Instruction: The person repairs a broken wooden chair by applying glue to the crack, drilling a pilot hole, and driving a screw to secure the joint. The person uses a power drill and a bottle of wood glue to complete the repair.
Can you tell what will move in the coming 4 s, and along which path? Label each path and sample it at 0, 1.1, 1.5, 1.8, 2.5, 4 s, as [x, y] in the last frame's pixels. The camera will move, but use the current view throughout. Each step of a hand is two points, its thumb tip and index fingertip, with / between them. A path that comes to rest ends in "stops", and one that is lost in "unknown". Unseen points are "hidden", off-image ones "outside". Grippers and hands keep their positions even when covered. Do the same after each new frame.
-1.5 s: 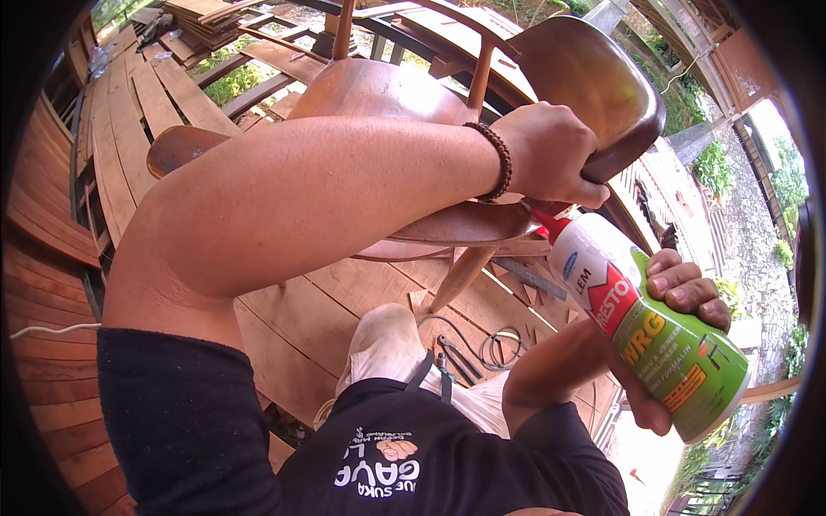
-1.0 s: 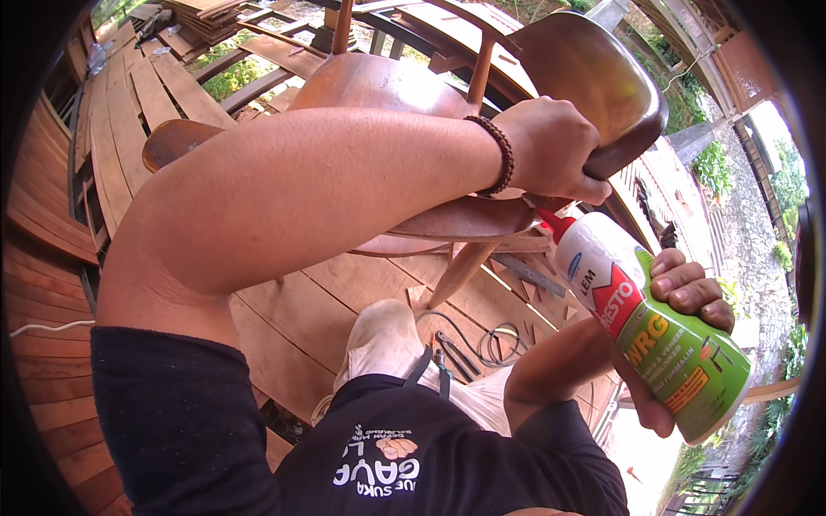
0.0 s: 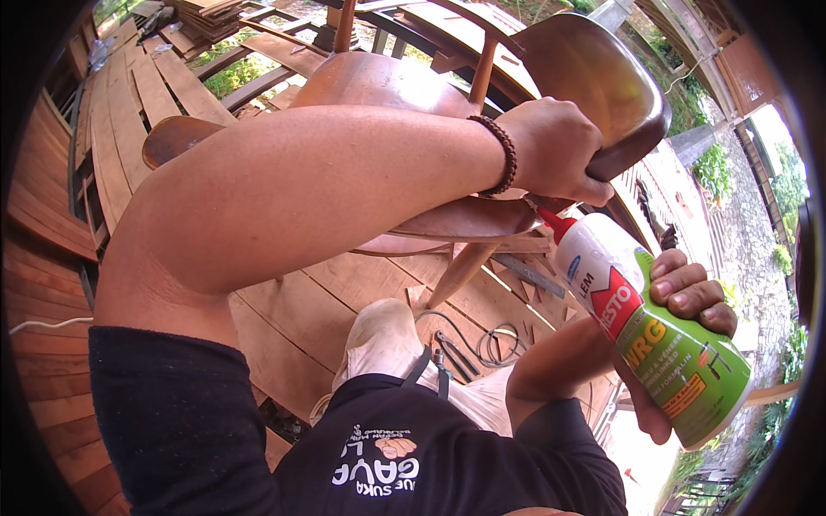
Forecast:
white and green wood glue bottle: [647, 325] [637, 339] [632, 345] [620, 354] [587, 356] [562, 346]
wooden armchair: [410, 94] [410, 97] [409, 98] [423, 105] [542, 221] [549, 224]
left hand: [603, 197]/[563, 159] [600, 201]/[562, 163] [598, 203]/[560, 165] [596, 207]/[559, 169] [566, 192]/[552, 161] [589, 201]/[548, 153]
right hand: [635, 458]/[714, 312] [612, 471]/[698, 338] [595, 475]/[690, 350] [582, 474]/[681, 369] [619, 405]/[621, 347] [597, 383]/[596, 334]

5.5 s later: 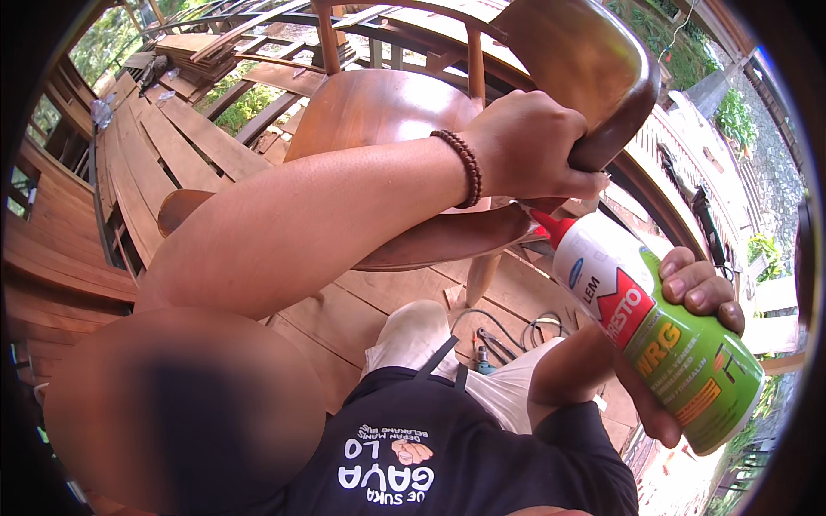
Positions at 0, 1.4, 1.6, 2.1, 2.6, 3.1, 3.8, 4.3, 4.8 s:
white and green wood glue bottle: [652, 322] [652, 325] [639, 335] [617, 339] [605, 326] [602, 325] [613, 324] [655, 335] [648, 336]
wooden armchair: [400, 119] [486, 220] [520, 224] [547, 216] [560, 207] [564, 207] [552, 214] [461, 217] [421, 119]
left hand: [600, 188]/[561, 153] [600, 180]/[572, 145] [593, 174]/[571, 144] [582, 159]/[559, 129] [582, 174]/[560, 131] [581, 174]/[565, 139] [580, 174]/[566, 148] [593, 185]/[570, 150] [598, 184]/[562, 152]
right hand: [638, 476]/[737, 309] [672, 421]/[712, 320] [665, 408]/[688, 330] [653, 385]/[653, 324] [645, 365]/[638, 311] [644, 358]/[634, 308] [660, 371]/[652, 303] [663, 456]/[725, 324] [622, 481]/[730, 330]

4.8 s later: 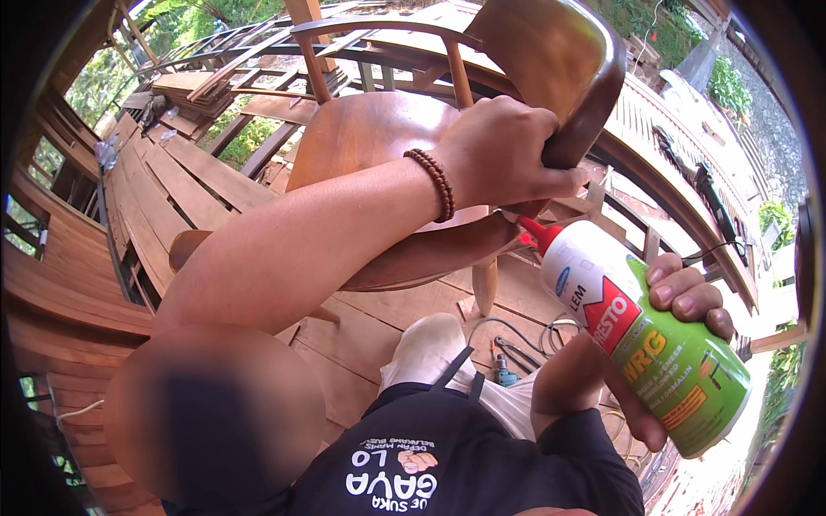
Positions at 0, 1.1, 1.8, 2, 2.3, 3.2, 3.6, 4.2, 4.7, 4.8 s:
white and green wood glue bottle: [639, 329] [625, 341] [652, 346] [655, 334] [638, 305] [627, 283] [625, 279] [616, 288] [614, 277] [607, 282]
wooden armchair: [394, 142] [391, 133] [397, 139] [421, 229] [412, 218] [410, 221] [407, 219] [409, 217] [407, 212] [403, 208]
left hand: [576, 179]/[537, 152] [590, 178]/[542, 153] [581, 177]/[544, 147] [582, 178]/[552, 148] [561, 168]/[538, 144] [559, 169]/[541, 151] [557, 169]/[539, 148] [546, 163]/[533, 146] [556, 176]/[519, 159] [562, 180]/[517, 160]
right hand: [627, 478]/[725, 313] [596, 493]/[689, 338] [621, 489]/[733, 343] [662, 448]/[717, 328] [679, 381]/[687, 287] [666, 366]/[678, 266] [670, 348]/[673, 256] [653, 323]/[648, 285] [641, 299]/[635, 279] [633, 295]/[625, 277]

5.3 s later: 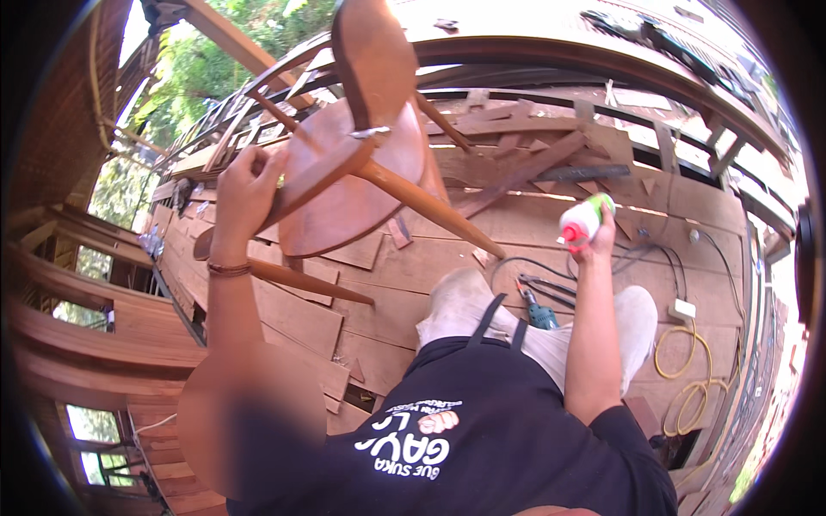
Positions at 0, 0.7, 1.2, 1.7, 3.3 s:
white and green wood glue bottle: [585, 222] [645, 214] [624, 196] [636, 184] hidden
left hand: [283, 153]/[269, 168] [298, 162]/[292, 169] [279, 165]/[272, 181] [198, 205]/[195, 191] [379, 228]/[353, 245]
right hand: [602, 203]/[587, 199] [634, 213]/[633, 208] [607, 200]/[608, 194] [618, 187]/[620, 183] [536, 344]/[552, 314]

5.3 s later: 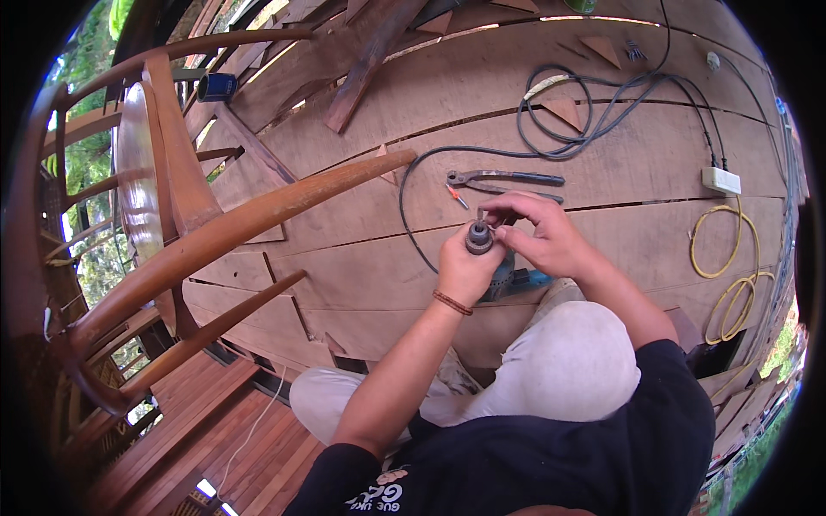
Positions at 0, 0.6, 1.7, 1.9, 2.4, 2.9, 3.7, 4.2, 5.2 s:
teal corded power drill: [497, 268] [507, 240] [468, 255] [467, 255] [422, 290] [408, 341] [402, 351] [401, 348] [397, 345]
metal drill bit: [481, 217] [423, 179] [344, 209] [346, 211] [321, 261] [318, 329] [316, 343] stops
left hand: [499, 236]/[494, 231] [470, 190]/[470, 197] [411, 222]/[407, 229] [415, 228]/[407, 232] [372, 270]/[370, 277] [359, 331]/[360, 338] [352, 346]/[352, 351] [348, 346]/[351, 347] [350, 339]/[350, 346]
right hand: [504, 243]/[493, 215] [541, 267]/[526, 227] [499, 257]/[489, 235] [497, 256]/[488, 234] [443, 278]/[398, 240] [105, 345]/[51, 306] [92, 325]/[49, 309] [55, 300]/[52, 326] [95, 309]/[50, 284]

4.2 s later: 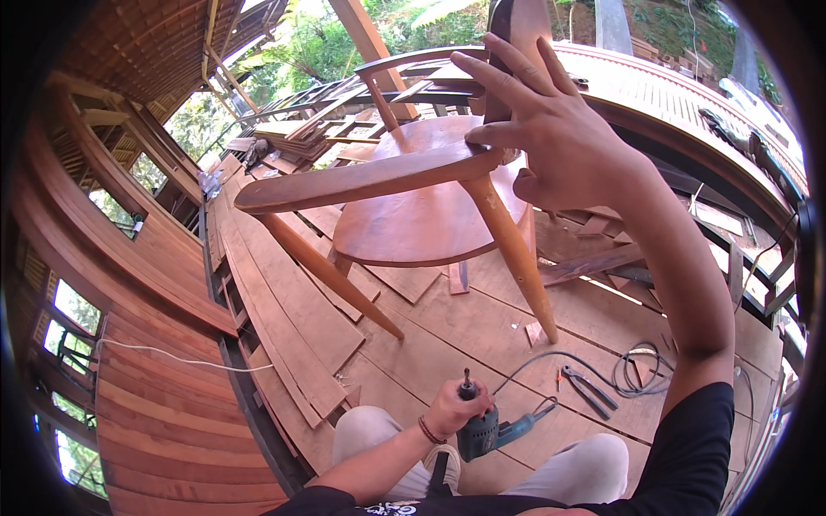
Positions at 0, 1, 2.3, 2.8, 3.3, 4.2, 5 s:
teal corded power drill: [479, 433] [474, 430] [482, 431] [483, 433] [489, 432] [493, 436] [506, 434]
metal drill bit: [467, 374] [450, 378] [458, 376] [462, 380] [494, 399] [475, 394] [491, 376]
left hand: [491, 398]/[485, 401] [477, 398]/[470, 403] [485, 398]/[477, 403] [487, 401]/[481, 404] [510, 418]/[498, 420] [497, 417]/[490, 418] [508, 405]/[503, 405]
right hand: [536, 164]/[485, 138] [491, 193]/[510, 140] [578, 156]/[517, 142] [542, 189]/[520, 172] [600, 310]/[594, 294] [597, 360]/[605, 341] [643, 421]/[658, 415]

